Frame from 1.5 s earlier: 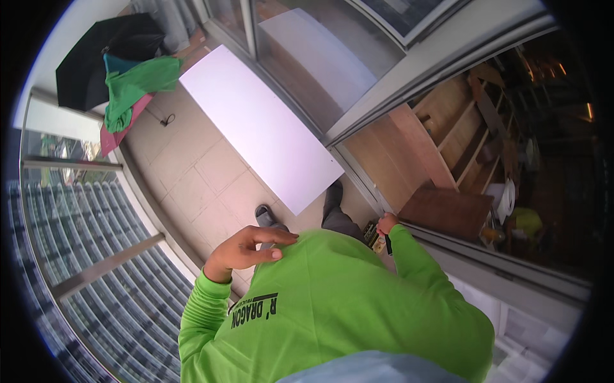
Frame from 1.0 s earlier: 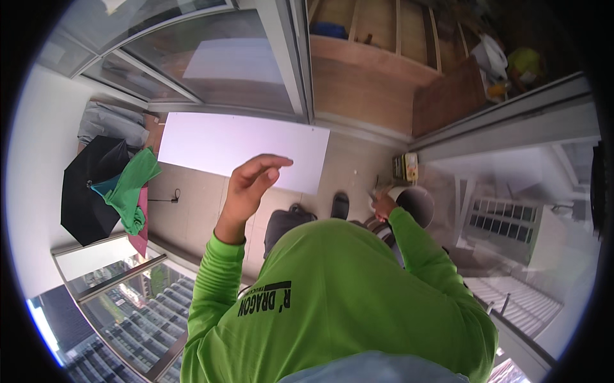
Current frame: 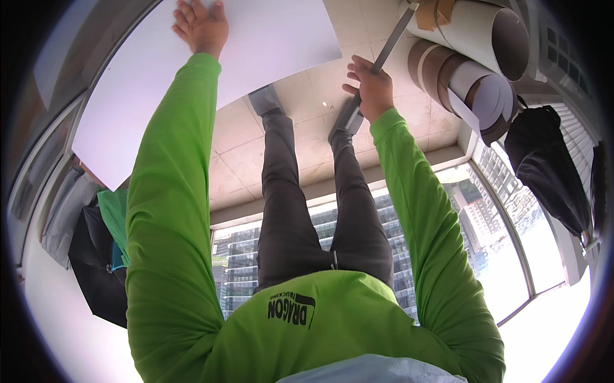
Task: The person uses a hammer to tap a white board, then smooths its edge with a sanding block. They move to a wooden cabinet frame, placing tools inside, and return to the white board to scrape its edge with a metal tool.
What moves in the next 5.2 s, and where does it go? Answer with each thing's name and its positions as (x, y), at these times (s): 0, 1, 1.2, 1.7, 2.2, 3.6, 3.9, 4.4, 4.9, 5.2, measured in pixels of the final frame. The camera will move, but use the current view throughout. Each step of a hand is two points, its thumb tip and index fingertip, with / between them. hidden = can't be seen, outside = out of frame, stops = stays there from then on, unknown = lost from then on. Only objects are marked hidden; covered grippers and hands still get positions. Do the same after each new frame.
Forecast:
long metal file with black handle: (377, 67) (350, 75) (348, 78) (337, 69) (332, 66) (329, 62) (334, 66) (331, 63) (326, 65) (313, 75)
right hand: (356, 63)/(350, 60) (336, 68)/(330, 62) (334, 70)/(327, 71) (347, 66)/(327, 63) (337, 65)/(321, 62) (328, 63)/(316, 64) (334, 66)/(318, 69) (331, 64)/(315, 67) (327, 66)/(310, 67) (317, 73)/(301, 74)

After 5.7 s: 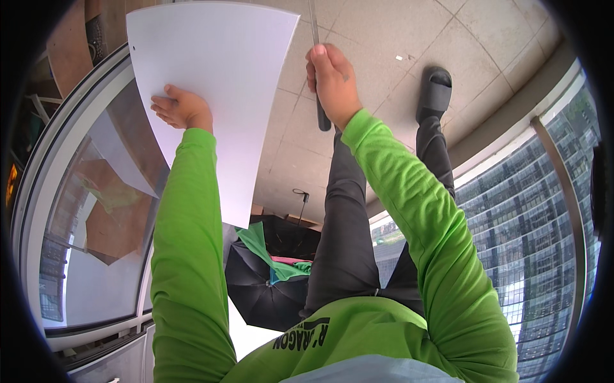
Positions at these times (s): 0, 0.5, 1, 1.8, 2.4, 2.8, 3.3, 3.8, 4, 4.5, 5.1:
long metal file with black handle: (318, 46) (312, 33) (305, 44) (393, 84) (378, 84) (346, 62) (318, 37) (325, 33) (319, 52) outside outside
right hand: (313, 45)/(305, 62) (308, 37)/(298, 54) (300, 47)/(292, 62) (391, 83)/(381, 93) (381, 86)/(366, 91) (346, 71)/(345, 49) (316, 51)/(317, 23) (328, 48)/(325, 22) (329, 71)/(329, 43) (305, 5)/(319, 12) (297, 16)/(323, 6)

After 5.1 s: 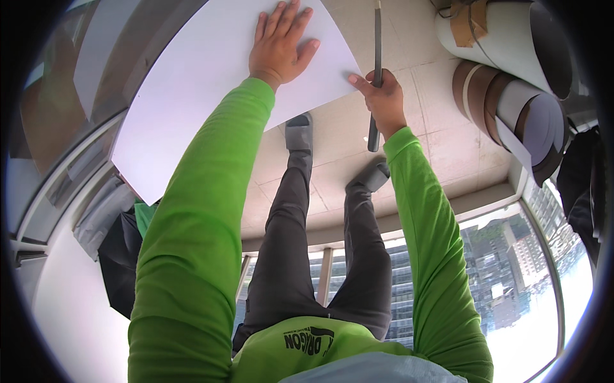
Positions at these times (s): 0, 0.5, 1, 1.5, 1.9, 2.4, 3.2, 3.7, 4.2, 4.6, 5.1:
long metal file with black handle: (378, 73) (408, 125) (445, 137) (441, 128) (401, 89) (386, 82) (381, 85) (381, 85) (371, 68) (396, 93) (420, 122)
left hand: (313, 43)/(306, 9) (320, 48)/(311, 14) (356, 73)/(310, 23) (278, 66)/(236, 49) unknown
right hand: (353, 78)/(369, 83) (397, 134)/(398, 126) (434, 141)/(429, 137) (438, 130)/(430, 134) (404, 90)/(403, 96) (390, 82)/(394, 88) (385, 85)/(393, 90) (383, 83)/(392, 88) (370, 65)/(383, 73) (339, 11)/(348, 16) (422, 125)/(425, 134)

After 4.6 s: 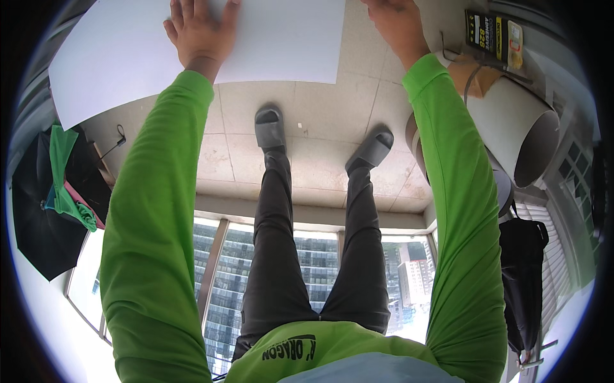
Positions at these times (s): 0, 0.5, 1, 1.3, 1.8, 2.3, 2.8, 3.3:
long metal file with black handle: (362, 103) (370, 139) (413, 187) (414, 202) (393, 175) (310, 52) (283, 27) outside
left hand: (230, 1)/outside (241, 7)/outside (315, 64)/(301, 15) (320, 66)/(308, 18) outside outside outside (377, 26)/outside
right hand: outside/(362, 6) (370, 142)/(368, 150) (410, 187)/(404, 192) (413, 203)/(404, 211) (392, 187)/(383, 191) (296, 60)/(294, 53) (248, 34)/(252, 33) outside

